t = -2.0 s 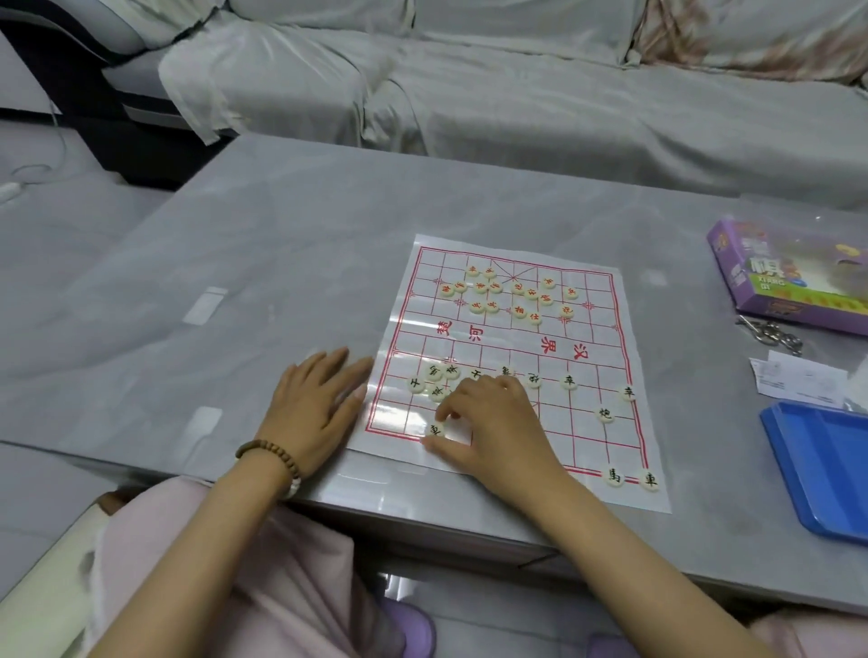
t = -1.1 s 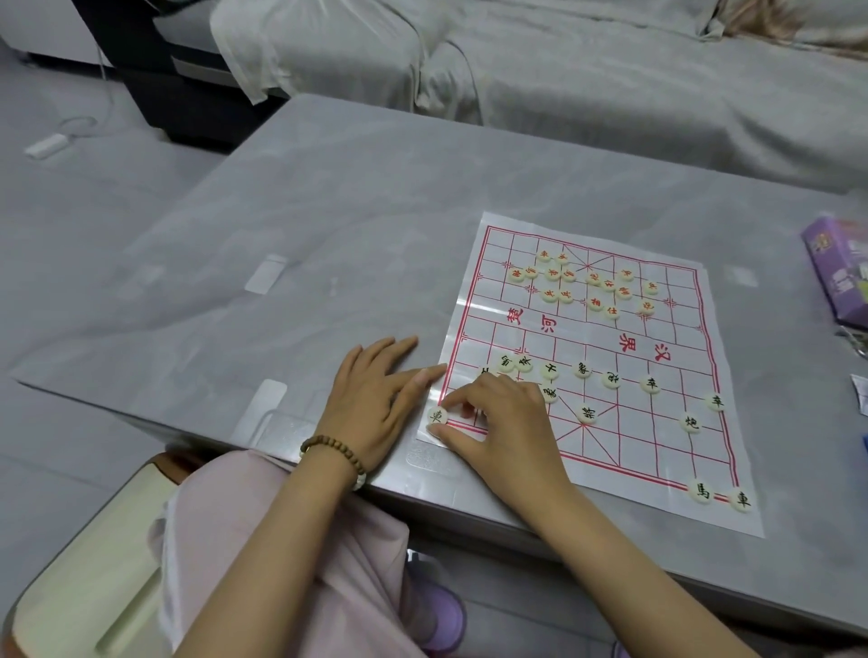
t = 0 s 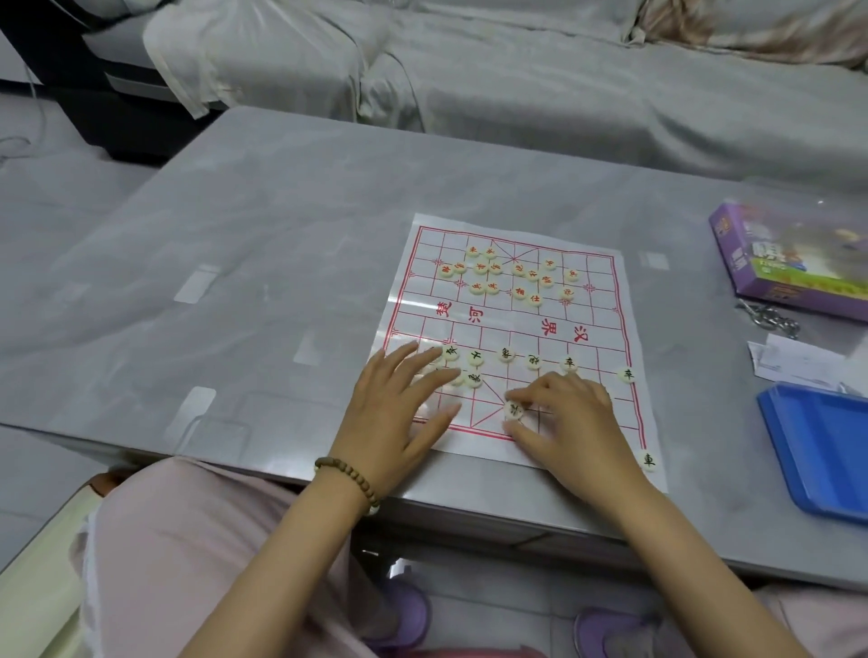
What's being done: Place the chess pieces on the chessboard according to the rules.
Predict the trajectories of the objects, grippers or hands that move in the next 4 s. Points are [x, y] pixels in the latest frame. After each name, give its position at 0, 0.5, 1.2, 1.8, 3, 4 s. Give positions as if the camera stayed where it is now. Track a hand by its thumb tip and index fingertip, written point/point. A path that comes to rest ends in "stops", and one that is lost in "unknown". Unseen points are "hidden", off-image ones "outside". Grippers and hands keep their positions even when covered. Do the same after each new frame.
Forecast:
black general chess piece: [514, 408] [514, 440] [505, 439] stops
black advisor chess piece: [416, 364] [416, 364] hidden hidden [433, 412] [475, 428]
black advisor chess piece: [476, 358] [476, 358] [476, 358] hidden [500, 381] [496, 406]
left hand: [455, 401]/[457, 370] [460, 421]/[462, 382] [460, 422]/[459, 379] [441, 375]/[433, 344] [447, 414]/[430, 401] [484, 434]/[472, 411]
right hand: [503, 413]/[501, 387] [507, 444]/[509, 419] [500, 440]/[501, 417] [460, 376]/[460, 355] [495, 377]/[492, 364] [489, 406]/[489, 385]

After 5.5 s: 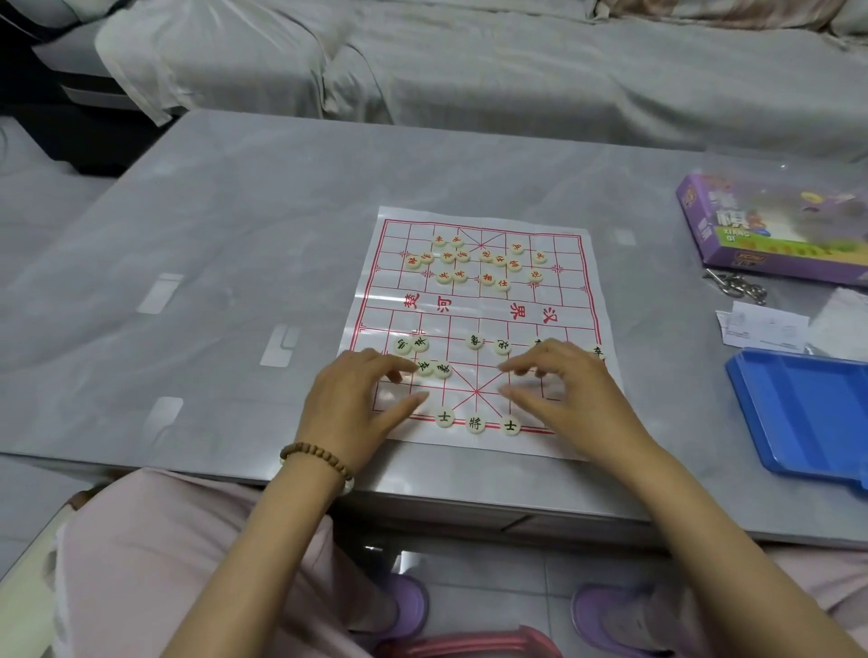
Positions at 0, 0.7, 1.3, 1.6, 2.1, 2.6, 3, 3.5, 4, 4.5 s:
black elephant chess piece: [475, 341] [477, 342] [476, 349] [480, 355] [542, 392] [545, 424] [549, 429] stops
black soldier chess piece: [443, 369] [443, 369] [443, 369] [443, 369] [443, 369] [443, 369] [443, 369] [443, 369] [420, 365] [482, 321]
left hand: [427, 391]/[417, 366] [460, 364]/[444, 342] [414, 404]/[413, 377] [414, 409]/[408, 389] [416, 413]/[412, 392] [449, 418]/[442, 381] [525, 427]/[520, 385] [413, 376]/[404, 348] [413, 370]/[404, 350] [416, 327]/[417, 322]
right hand: [497, 386]/[494, 361] [471, 338]/[464, 326] [472, 350]/[466, 333] [472, 353]/[468, 344] [535, 396]/[529, 376] [532, 433]/[530, 410] [540, 433]/[539, 413] [511, 387]/[506, 362] [416, 365]/[422, 341] [477, 324]/[473, 304]

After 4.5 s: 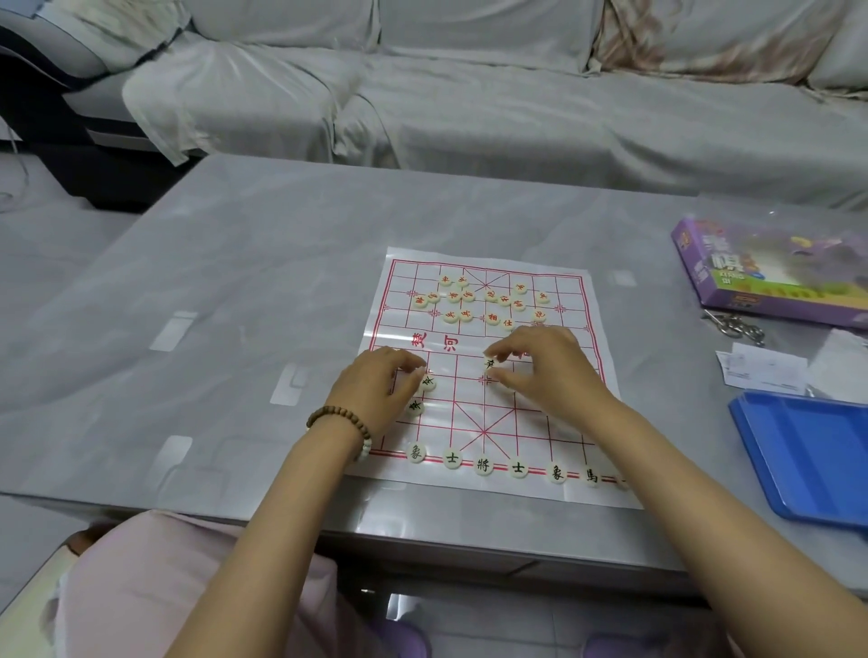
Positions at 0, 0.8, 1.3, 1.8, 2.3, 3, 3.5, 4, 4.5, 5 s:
black cannon chess piece: [510, 386] [510, 386] [483, 383] [446, 409] [458, 415] stops
black soldier chess piece: [491, 364] [476, 380] [478, 379] [480, 379] [481, 375] hidden hidden hidden hidden hidden
left hand: [424, 367]/[425, 361] [497, 386]/[493, 351] [492, 383]/[485, 364] [457, 410]/[450, 391] [428, 396]/[417, 352] [422, 395]/[412, 358] [433, 404]/[423, 376] [403, 390]/[391, 353] [400, 387]/[397, 365] [386, 384]/[387, 370]
right hand: [484, 364]/[480, 344] [562, 361]/[557, 340] [546, 375]/[539, 358] [474, 375]/[475, 362] [472, 373]/[473, 360] [469, 371]/[472, 348] [428, 375]/[434, 357] [426, 373]/[426, 357] [421, 372]/[416, 353] [425, 398]/[408, 386]

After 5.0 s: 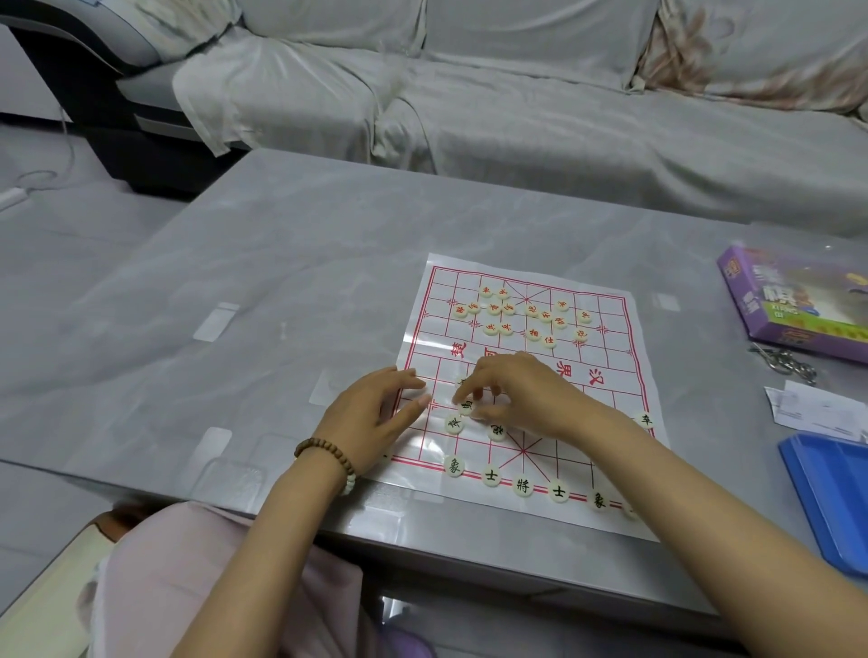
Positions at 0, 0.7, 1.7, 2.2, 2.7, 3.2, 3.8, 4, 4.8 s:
black cannon chess piece: [496, 431] [496, 431] [496, 431] [482, 426] [475, 422] [465, 422] [453, 416] [448, 415] [433, 404]
black horse chess piece: [465, 404] [422, 447] [416, 461] stops
black soldier chess piece: [453, 423] [453, 423] [453, 423] [413, 391] [407, 371] stops
left hand: [429, 394]/[427, 379] [412, 477]/[400, 394] [448, 411]/[435, 387] [423, 391]/[420, 377] [413, 372]/[412, 347] [416, 370]/[411, 345] [408, 392]/[389, 344] stops
right hand: [464, 411]/[447, 397] [407, 449]/[417, 429] [485, 412]/[483, 398] [471, 431]/[465, 416] [465, 426]/[456, 408] [456, 418]/[446, 404] [441, 419]/[453, 401] [441, 415]/[443, 398] [427, 404]/[435, 389]

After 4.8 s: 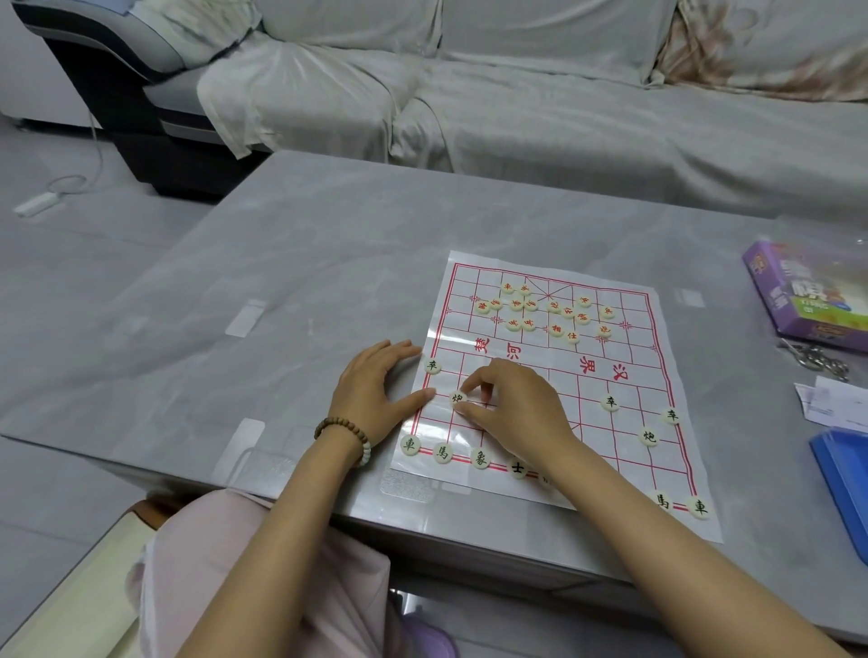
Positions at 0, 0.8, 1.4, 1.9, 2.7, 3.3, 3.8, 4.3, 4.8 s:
red soldier chess piece: [608, 312] [608, 312] [611, 312] [613, 312] [655, 342] [659, 345] hidden hidden hidden
red cannon chess piece: [604, 330] [604, 330] [604, 330] [604, 330] [604, 330] [604, 330] [604, 330] [605, 331] [633, 314]
red advisor chess piece: [572, 336] [572, 336] [572, 336] [572, 336] [572, 336] [572, 336] [572, 336] [572, 336] [572, 312]
left hand: [435, 386]/[417, 342] [440, 335]/[428, 305] [541, 339]/[523, 284] [578, 315]/[556, 274] [579, 355]/[549, 283] [578, 354]/[549, 284] [578, 348]/[548, 283] [575, 341]/[545, 283] [572, 312]/[561, 275]
right hand: [452, 397]/[459, 384] [552, 362]/[549, 351] [615, 330]/[608, 301] [605, 309]/[603, 304] [653, 345]/[647, 330] [655, 346]/[654, 336] [594, 324]/[601, 311] [591, 326]/[598, 312] [624, 317]/[626, 302]

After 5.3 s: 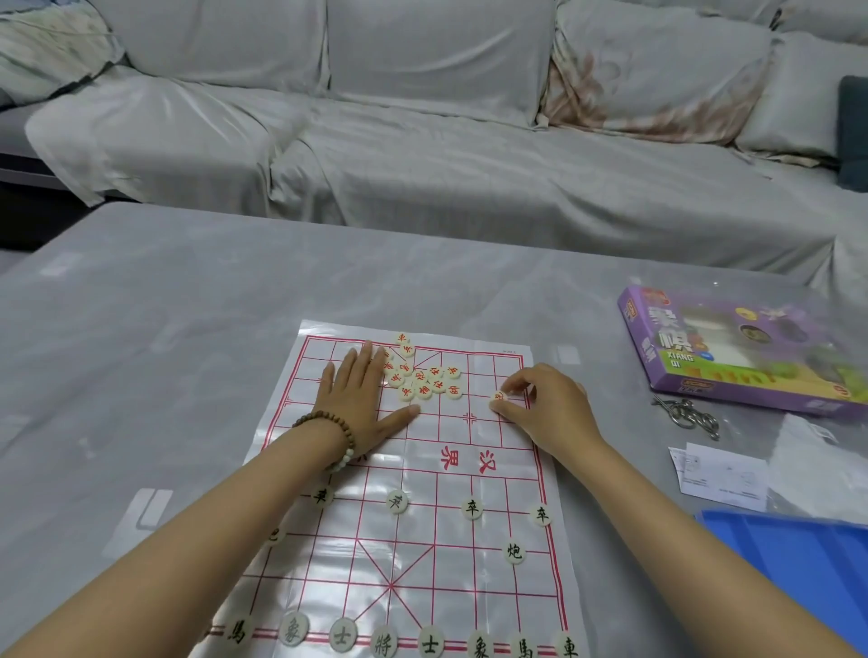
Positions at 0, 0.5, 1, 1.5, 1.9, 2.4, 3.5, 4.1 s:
red general chess piece: [453, 389] [453, 389] [453, 390] [458, 396] [467, 355] [417, 339] [413, 344] hidden
red advisor chess piece: [438, 385] [438, 385] [438, 385] [438, 385] [438, 385] [438, 385] [438, 385] [463, 346]
left hand: [416, 403]/[382, 343] [419, 405]/[379, 343] [419, 405]/[379, 343] [419, 405]/[379, 344] [423, 358]/[398, 319] [395, 369]/[379, 338] [388, 376]/[378, 347] [425, 374]/[407, 336]
right hand: [488, 396]/[499, 384] [488, 394]/[493, 383] [448, 390]/[455, 374] [449, 394]/[456, 375] [463, 355]/[464, 347] [414, 341]/[409, 334] [428, 364]/[404, 357] [461, 346]/[463, 335]

